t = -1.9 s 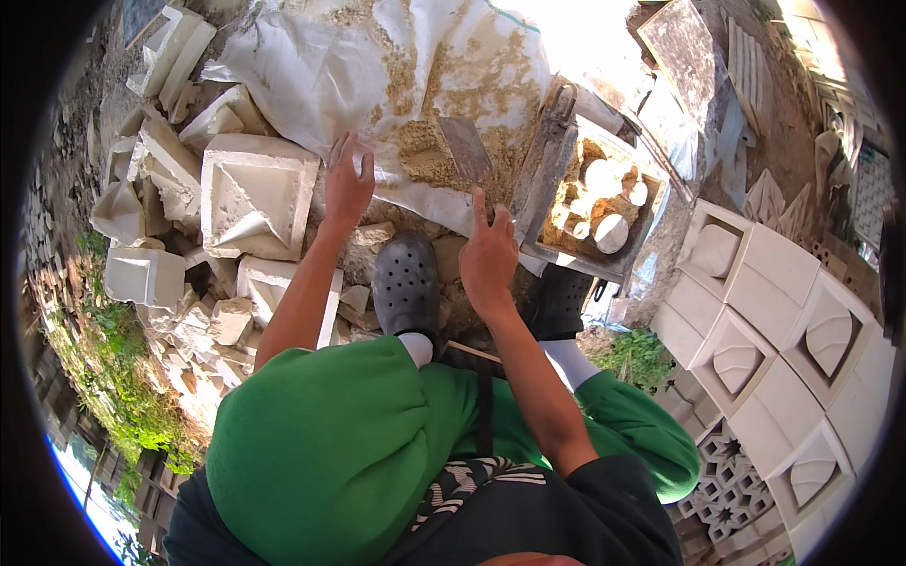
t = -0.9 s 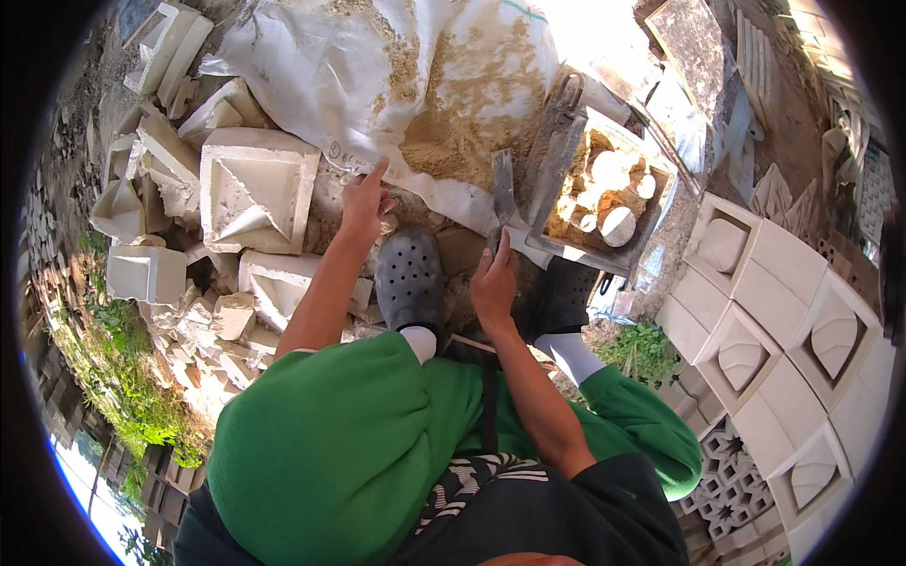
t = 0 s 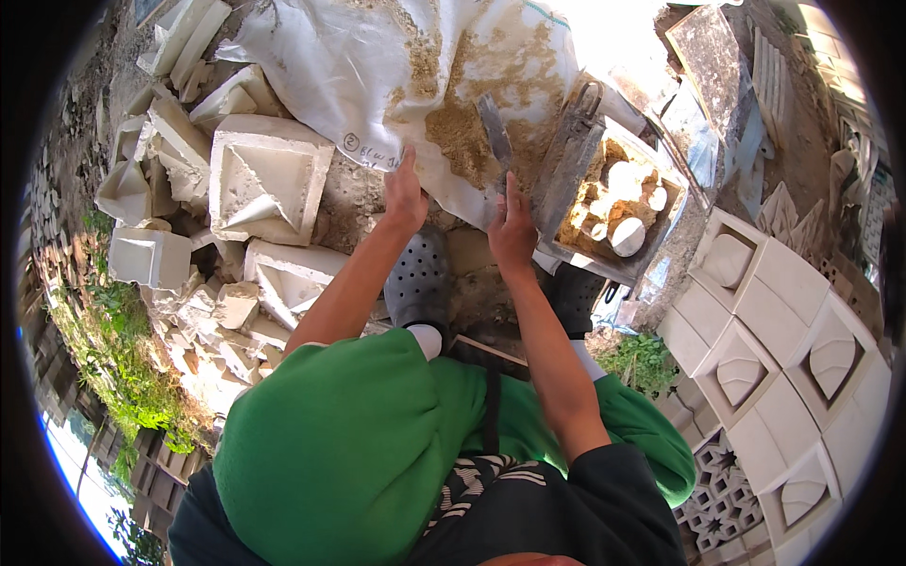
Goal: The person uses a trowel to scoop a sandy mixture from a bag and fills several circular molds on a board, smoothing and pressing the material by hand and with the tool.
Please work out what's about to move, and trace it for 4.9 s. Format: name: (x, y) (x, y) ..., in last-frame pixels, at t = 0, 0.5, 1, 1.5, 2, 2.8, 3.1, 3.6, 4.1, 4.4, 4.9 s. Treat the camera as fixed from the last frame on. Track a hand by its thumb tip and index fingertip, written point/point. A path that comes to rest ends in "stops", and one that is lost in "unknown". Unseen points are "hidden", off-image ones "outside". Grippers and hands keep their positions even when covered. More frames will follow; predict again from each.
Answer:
metal trowel: (500, 147) (480, 158) (458, 171) (574, 219) (605, 244) (639, 264) (658, 252) (524, 216) (510, 203) (502, 207) (510, 190)
left hand: (409, 146)/(418, 144) (431, 135)/(436, 133) (397, 143)/(415, 137) (378, 149)/(387, 152) (379, 149)/(386, 154) (393, 157)/(397, 164) (429, 174)/(429, 177) (430, 168)/(427, 166) (431, 183)/(428, 180) stops
right hand: (500, 202)/(511, 175) (490, 194)/(487, 178) (477, 198)/(466, 185) (577, 265)/(567, 240) (606, 284)/(597, 267) (629, 303)/(629, 288) (630, 289)/(645, 280) (499, 268)/(528, 243) (486, 254)/(511, 234) (486, 254)/(507, 235) (495, 236)/(515, 215)

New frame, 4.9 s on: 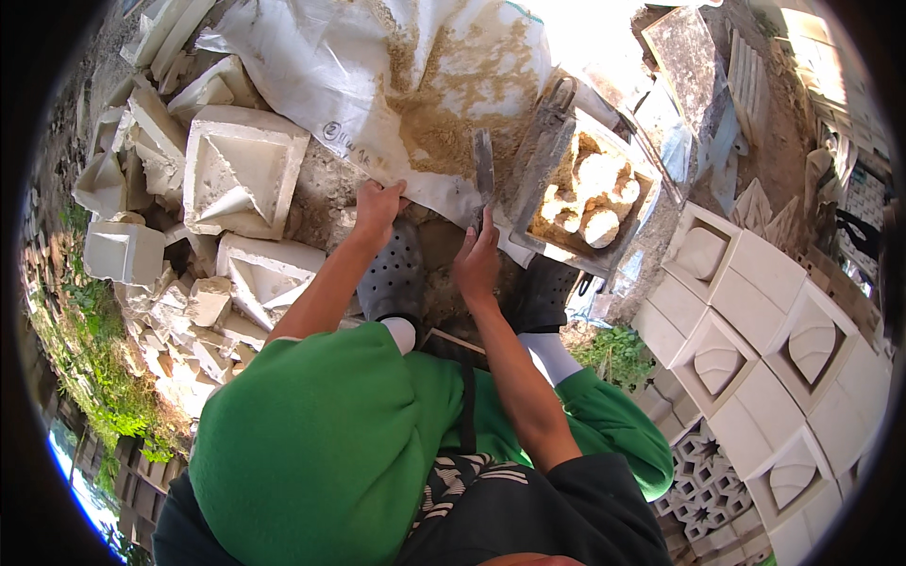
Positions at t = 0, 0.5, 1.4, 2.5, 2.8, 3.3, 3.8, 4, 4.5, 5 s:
metal trowel: (484, 184) (481, 205) (458, 180) (476, 146) (462, 147) (468, 151) (467, 141) (471, 126) (457, 144) (439, 157)
white woven sack: (392, 89) (394, 91) (394, 93) (397, 86) (396, 90) (402, 81) (400, 86) (398, 87) (400, 81) (400, 72)
left hand: (405, 179)/(402, 178) (404, 181)/(402, 180) (401, 162)/(406, 168) (393, 147)/(402, 152) (383, 148)/(393, 152) (425, 133)/(423, 131) (381, 135)/(386, 131) (373, 125)/(388, 116) (374, 122)/(393, 110) (365, 130)/(381, 121)
right hand: (468, 230)/(489, 208) (463, 249)/(485, 229) (449, 242)/(469, 213) (476, 198)/(485, 170) (471, 203)/(475, 175) (471, 192)/(472, 172) (472, 181)/(468, 164) (472, 170)/(474, 151) (462, 185)/(460, 167) (459, 200)/(447, 181)

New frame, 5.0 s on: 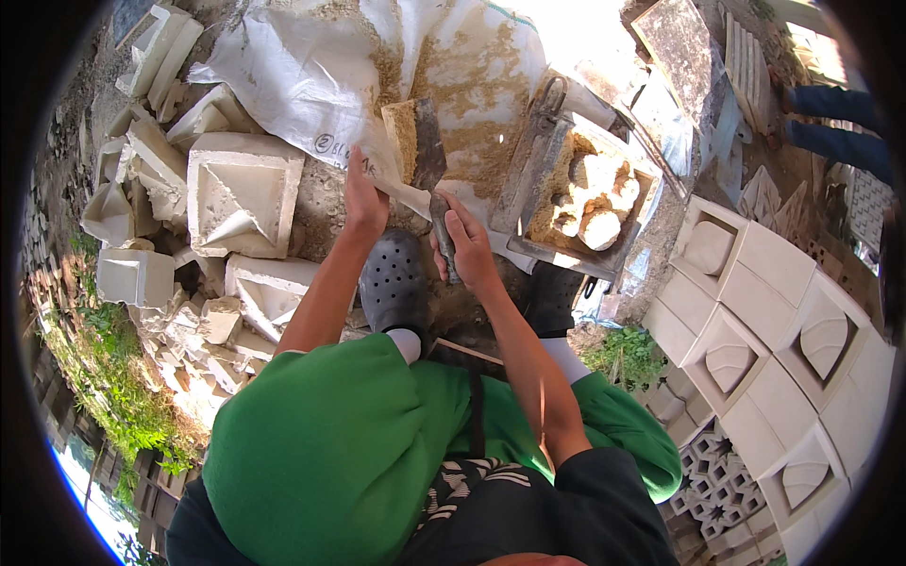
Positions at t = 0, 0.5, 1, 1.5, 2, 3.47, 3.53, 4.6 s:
metal trowel: (428, 170) (562, 234) (473, 123) (441, 124) (461, 142) (459, 140) (460, 141) (436, 151)
left hand: (352, 149)/(369, 138) (343, 147)/(364, 135) (328, 139)/(353, 126) (359, 157)/(368, 149) (358, 151)/(376, 142) (359, 155)/(374, 148) (359, 155)/(374, 148) (374, 145)/(384, 142)
right hand: (450, 212)/(438, 192) (563, 266)/(534, 266) (468, 177)/(483, 159) (455, 172)/(463, 148) (466, 188)/(476, 170) (466, 194)/(474, 167) (466, 195)/(473, 168) (450, 196)/(450, 173)

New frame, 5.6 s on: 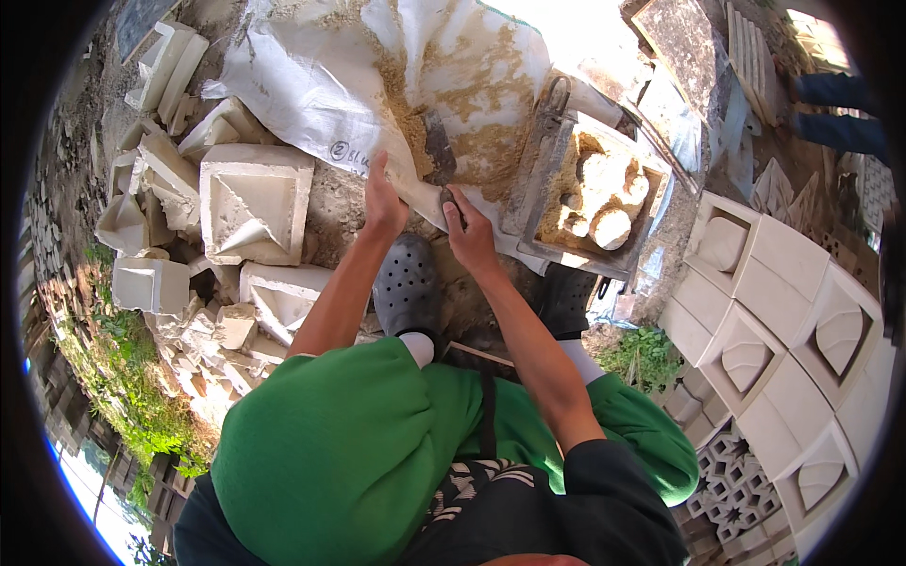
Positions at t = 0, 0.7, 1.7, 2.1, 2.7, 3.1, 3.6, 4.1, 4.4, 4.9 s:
metal trowel: (442, 164) (557, 217) (487, 187) (490, 209) (464, 209) (483, 191) (437, 161) (412, 140) (502, 121) (477, 148)
left hand: (378, 152)/(397, 141) (361, 159)/(374, 146) (390, 171)/(384, 166) (406, 181)/(401, 177) (410, 195)/(403, 194) (408, 193)/(400, 190) (379, 163)/(380, 167) (353, 156)/(350, 157) (359, 155)/(360, 156) (386, 167)/(384, 167)
right hand: (447, 205)/(450, 186) (559, 267)/(548, 237) (470, 244)/(490, 218) (470, 269)/(494, 242) (462, 267)/(480, 237) (473, 249)/(490, 219) (447, 226)/(455, 194) (452, 198)/(443, 164) (486, 181)/(505, 155) (478, 210)/(490, 185)

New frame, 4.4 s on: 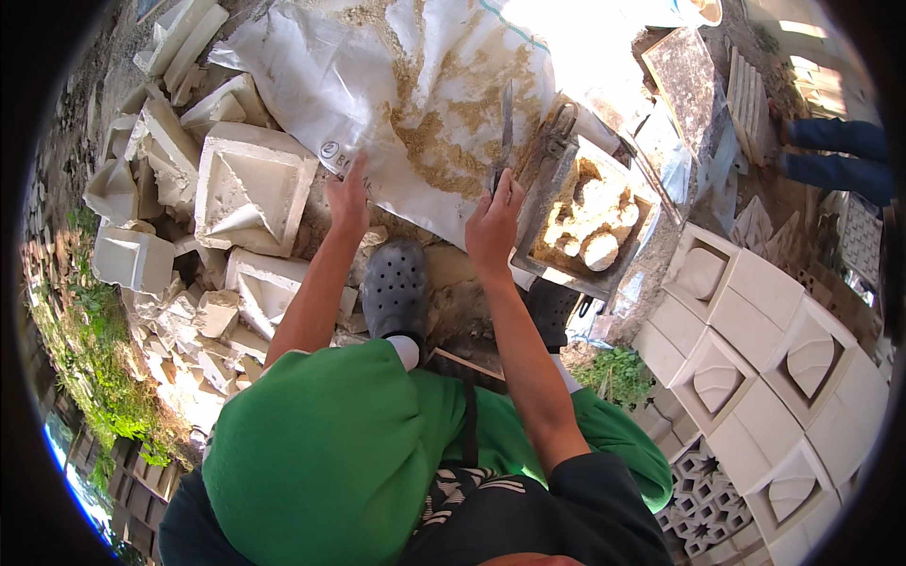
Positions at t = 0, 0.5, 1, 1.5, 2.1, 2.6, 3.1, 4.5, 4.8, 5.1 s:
metal trowel: (507, 139) (478, 161) (449, 196) (450, 181) (457, 175) (453, 176) (475, 187) (473, 159) (473, 162) (462, 158)
left hand: (360, 154)/(360, 155) (387, 170)/(383, 169) (386, 169)/(382, 164) (382, 164)/(387, 160) (387, 160)/(397, 155) (384, 157)/(391, 152) (407, 174)/(422, 175) (377, 155)/(396, 145) stops
right hand: (484, 194)/(505, 171) (472, 221)/(486, 199) (463, 249)/(475, 227) (463, 229)/(470, 205) (464, 219)/(470, 199) (467, 219)/(465, 205) (476, 227)/(481, 208) (476, 204)/(485, 184) (478, 207)/(487, 187) (472, 209)/(477, 188)

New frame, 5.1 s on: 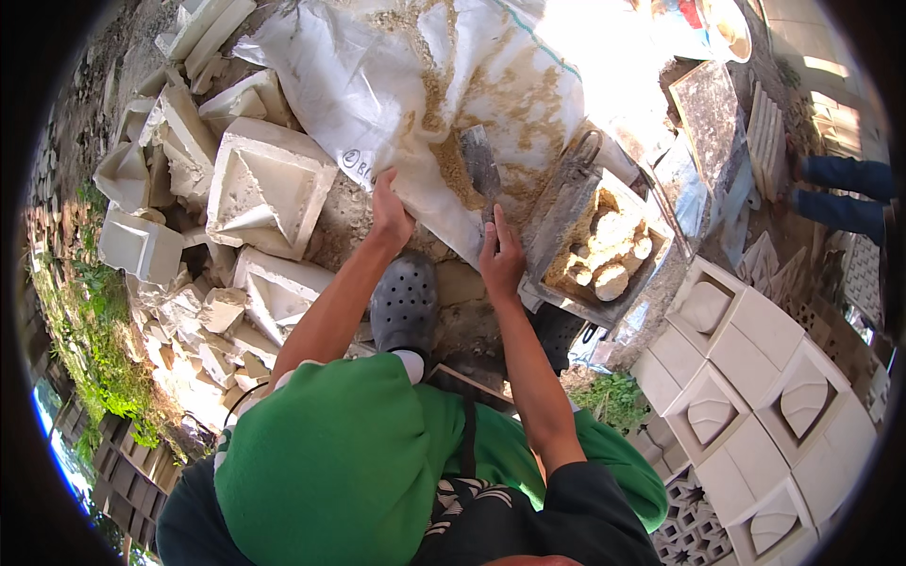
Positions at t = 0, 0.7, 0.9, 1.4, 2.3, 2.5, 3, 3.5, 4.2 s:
metal trowel: (484, 175) (452, 194) (471, 202) (557, 259) (469, 201) (497, 196) (508, 237) (495, 195) (473, 196)
white woven sack: (426, 122) (433, 109) (434, 106) (432, 102) (428, 121) stops
left hand: (394, 168)/(413, 157) (407, 163)/(426, 157) (397, 159)/(417, 151) (396, 166)/(413, 159) (409, 184)/(426, 181) (407, 184)/(423, 177) (412, 182)/(424, 179) (412, 183)/(423, 181) (405, 181)/(413, 177)
right hand: (489, 228)/(497, 207) (463, 236)/(460, 222) (485, 252)/(476, 233) (549, 305)/(541, 283) (476, 255)/(486, 232) (490, 250)/(501, 230) (491, 277)/(508, 262) (488, 247)/(500, 228) (487, 247)/(490, 224)

